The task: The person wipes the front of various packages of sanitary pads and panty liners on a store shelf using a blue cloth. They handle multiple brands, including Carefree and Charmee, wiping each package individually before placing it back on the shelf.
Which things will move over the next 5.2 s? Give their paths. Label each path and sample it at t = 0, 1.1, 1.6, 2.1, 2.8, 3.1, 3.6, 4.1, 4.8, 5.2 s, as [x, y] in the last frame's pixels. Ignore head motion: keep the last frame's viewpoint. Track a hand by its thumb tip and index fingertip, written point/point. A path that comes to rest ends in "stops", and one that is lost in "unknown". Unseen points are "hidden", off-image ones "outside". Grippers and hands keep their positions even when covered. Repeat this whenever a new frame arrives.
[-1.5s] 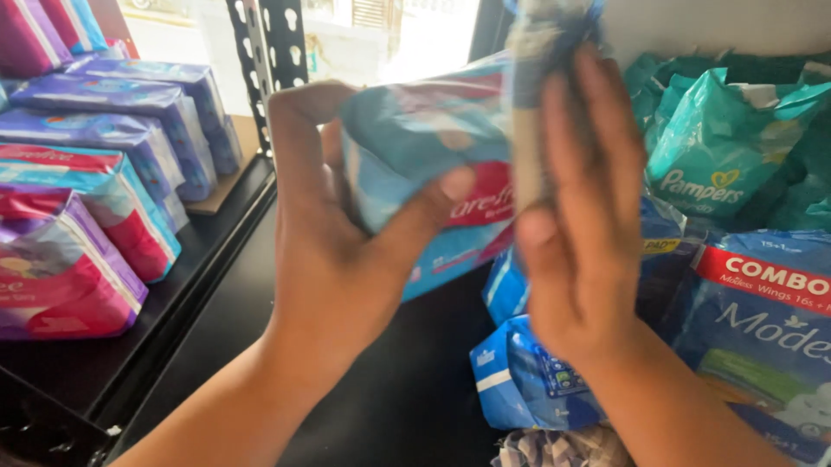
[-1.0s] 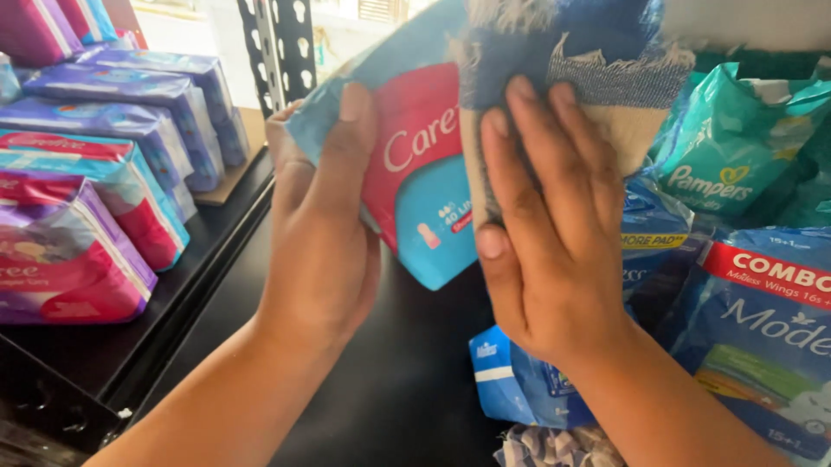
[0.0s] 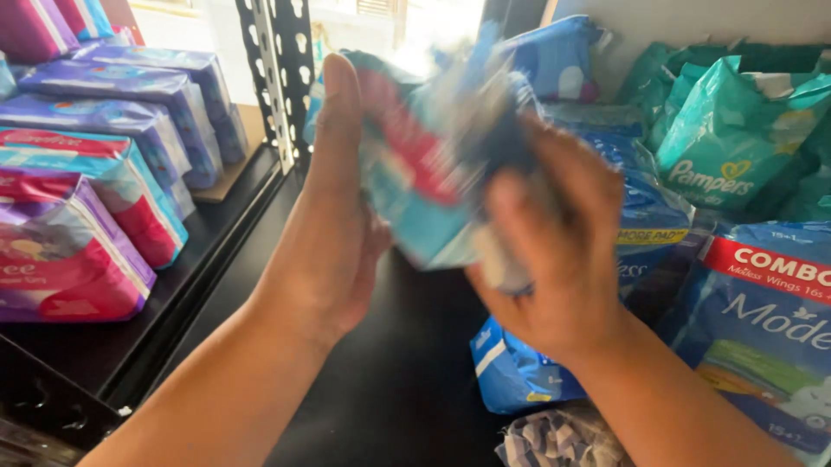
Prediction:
blue and pink Carefree Breathable liner pack: [413, 162] [477, 387] [575, 210] [566, 162] [528, 144] [500, 87] [432, 126] [479, 127] [462, 253] outside
blue and beige frayed cloth: [487, 143] [490, 198] [749, 143] [678, 188] [607, 233] [546, 183] [538, 243] [540, 318] [557, 455] outside
left hand: [323, 83]/[394, 65] [514, 378]/[557, 267] [530, 334]/[511, 144] [538, 311]/[517, 197] [486, 297]/[406, 130] [407, 149]/[386, 110] [353, 125]/[388, 98] [326, 117]/[361, 51] [308, 261]/[282, 166] unknown
right hand: [479, 224]/[541, 144] [483, 374]/[458, 264] [740, 131]/[738, 53] [535, 246]/[556, 179] [654, 189]/[641, 100] [547, 212]/[616, 151] [584, 229]/[540, 207] [555, 208]/[577, 126] [563, 319]/[587, 125] outside/[452, 362]

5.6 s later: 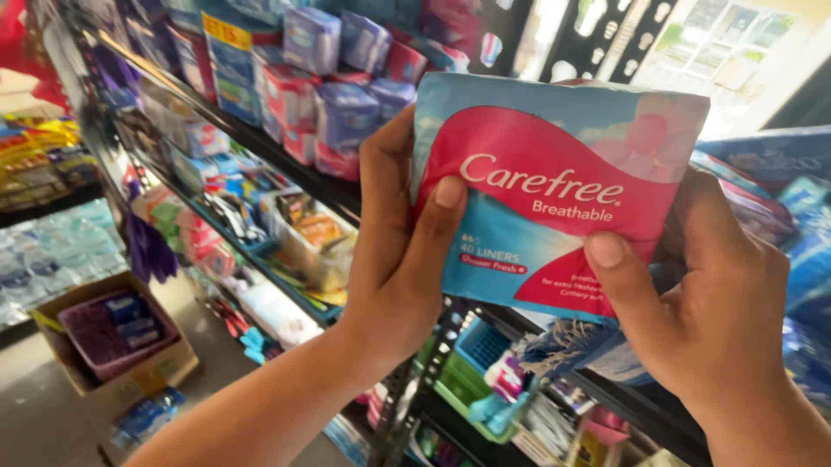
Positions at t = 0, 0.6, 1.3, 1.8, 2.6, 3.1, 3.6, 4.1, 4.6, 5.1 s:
blue and pink Carefree Breathable liner pack: [556, 195] [387, 112] [422, 51] [463, 62] [498, 70] [497, 89] [490, 83] stops
blue and beige frayed cloth: [584, 348] [375, 214] [400, 122] [433, 137] hidden hidden hidden hidden hidden [410, 140]
left hand: [452, 179]/[431, 119] [272, 76]/[276, 29] [350, 47]/[349, 5] [392, 65]/outside [434, 88]/[452, 54] [419, 85]/[448, 61] [424, 106]/[440, 85] [426, 103]/[444, 75] [419, 113]/[441, 91] [386, 114]/[400, 98]
right hand: [597, 225]/[632, 162] [391, 136]/[456, 104] [403, 108]/[441, 35] [459, 115]/[490, 73] [507, 105]/[493, 115] [505, 148]/[519, 127] [486, 140]/[493, 107] [491, 148]/[504, 114] [476, 138]/[496, 113] [438, 116]/[452, 100]

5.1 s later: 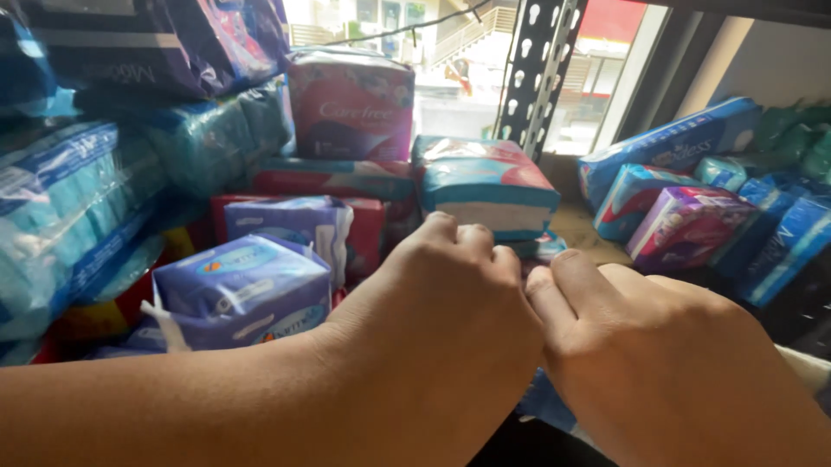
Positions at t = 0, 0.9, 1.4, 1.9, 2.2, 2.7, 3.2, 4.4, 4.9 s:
blue and beige frayed cloth: [552, 405] outside outside outside outside outside outside outside outside
purple and pink Carefree Super Dry liner pack: [688, 230] [688, 230] [688, 230] [688, 230] [688, 230] [688, 230] [688, 230] [707, 226] [744, 199]
right hand: [562, 326]/[550, 280] outside outside outside outside outside outside/[829, 201] outside outside

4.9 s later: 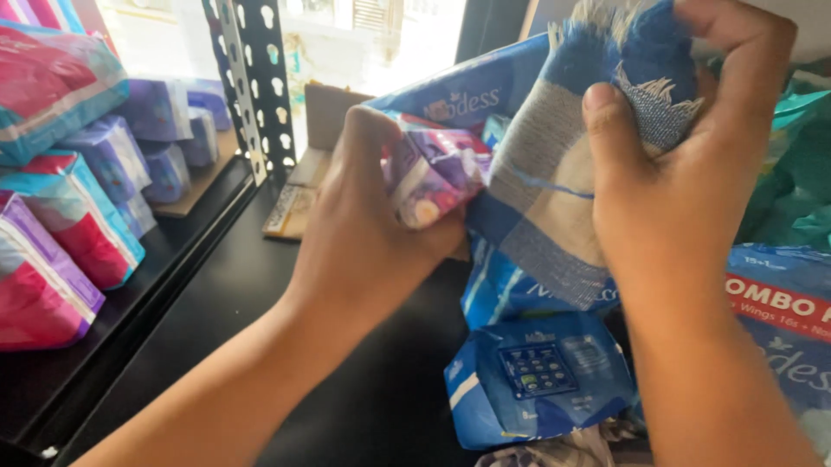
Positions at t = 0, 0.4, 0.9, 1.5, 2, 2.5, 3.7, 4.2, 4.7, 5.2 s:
blue and beige frayed cloth: [578, 156] [387, 143] [373, 173] [449, 138] [463, 170] [381, 250] [550, 40] [448, 341] [496, 121] [613, 114]
purple and pink Carefree Super Dry liner pack: [435, 175] [423, 254] [426, 264] [372, 211] [382, 166] hidden [449, 263] [373, 130] [416, 176] [458, 193]
left hand: [458, 215]/[394, 145] [504, 284]/[479, 223] [484, 308]/[449, 235] [309, 155]/[320, 110] [273, 113]/[311, 110] [407, 207]/[453, 173] [436, 290]/[348, 67] unknown
right hand: [575, 141]/[624, 72] [435, 291]/[417, 165] [483, 301]/[413, 170] [397, 265]/[390, 177] [429, 231]/[528, 104] [432, 375]/[403, 226] [547, 179]/[516, 133] [485, 237]/[441, 237] [517, 207]/[470, 140] [500, 229]/[636, 98]

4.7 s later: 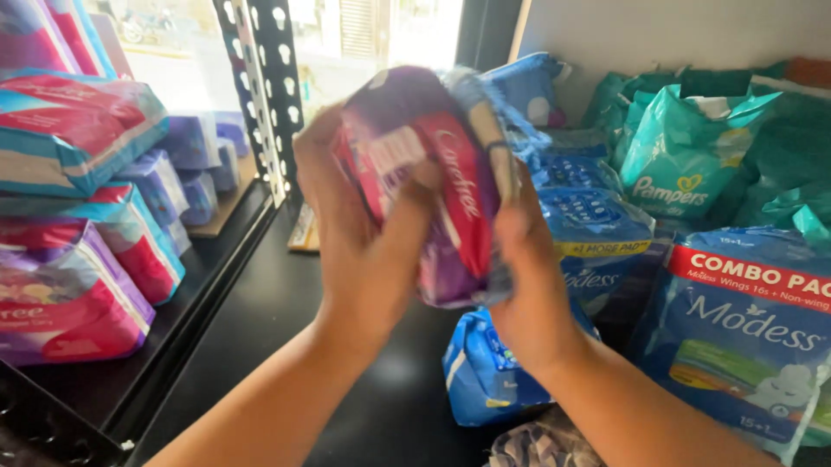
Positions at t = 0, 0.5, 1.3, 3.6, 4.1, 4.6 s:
blue and beige frayed cloth: [493, 130] [577, 119] hidden hidden outside outside
purple and pink Carefree Super Dry liner pack: [428, 182] [472, 195] hidden outside outside outside
left hand: [433, 173]/[357, 112] [372, 117]/[402, 118] unknown
right hand: [514, 193]/[474, 147] [502, 208]/[593, 106] unknown

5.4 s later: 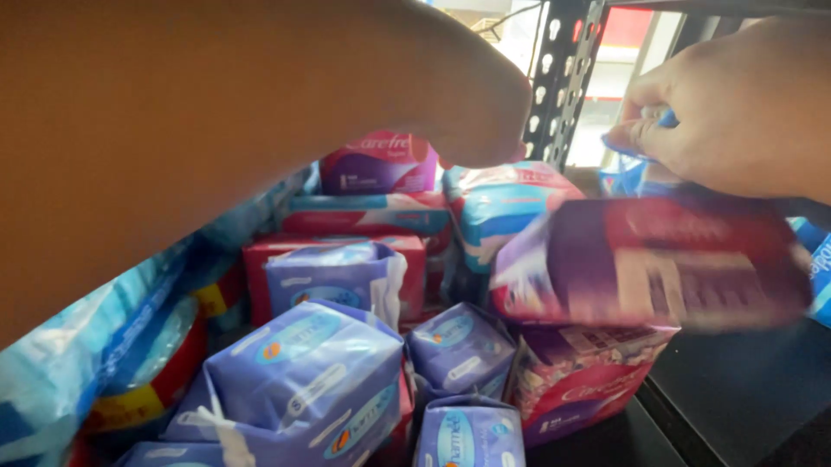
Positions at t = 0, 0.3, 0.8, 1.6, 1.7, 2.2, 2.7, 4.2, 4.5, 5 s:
blue and pink Carefree Breathable liner pack: [504, 205] [504, 205] [521, 229] [514, 212] [526, 205] [520, 204] [508, 131] [504, 171] [537, 193] [537, 193]
blue and beige frayed cloth: [639, 169] [652, 264] [644, 340] [610, 350] [606, 351] [569, 295] [541, 252] [526, 274] [541, 268] [639, 389]
left hand: [553, 170]/[490, 178] [547, 197]/[474, 187] [520, 230]/[449, 187] [503, 238]/[444, 139] [499, 230]/[453, 133] [494, 197]/[496, 122] [483, 171]/[498, 122] [439, 169]/[445, 135] [508, 182]/[510, 151] [526, 269]/[502, 203]
right hand: [619, 137]/[642, 137] [609, 196]/[621, 177] [611, 293]/[608, 235] unknown

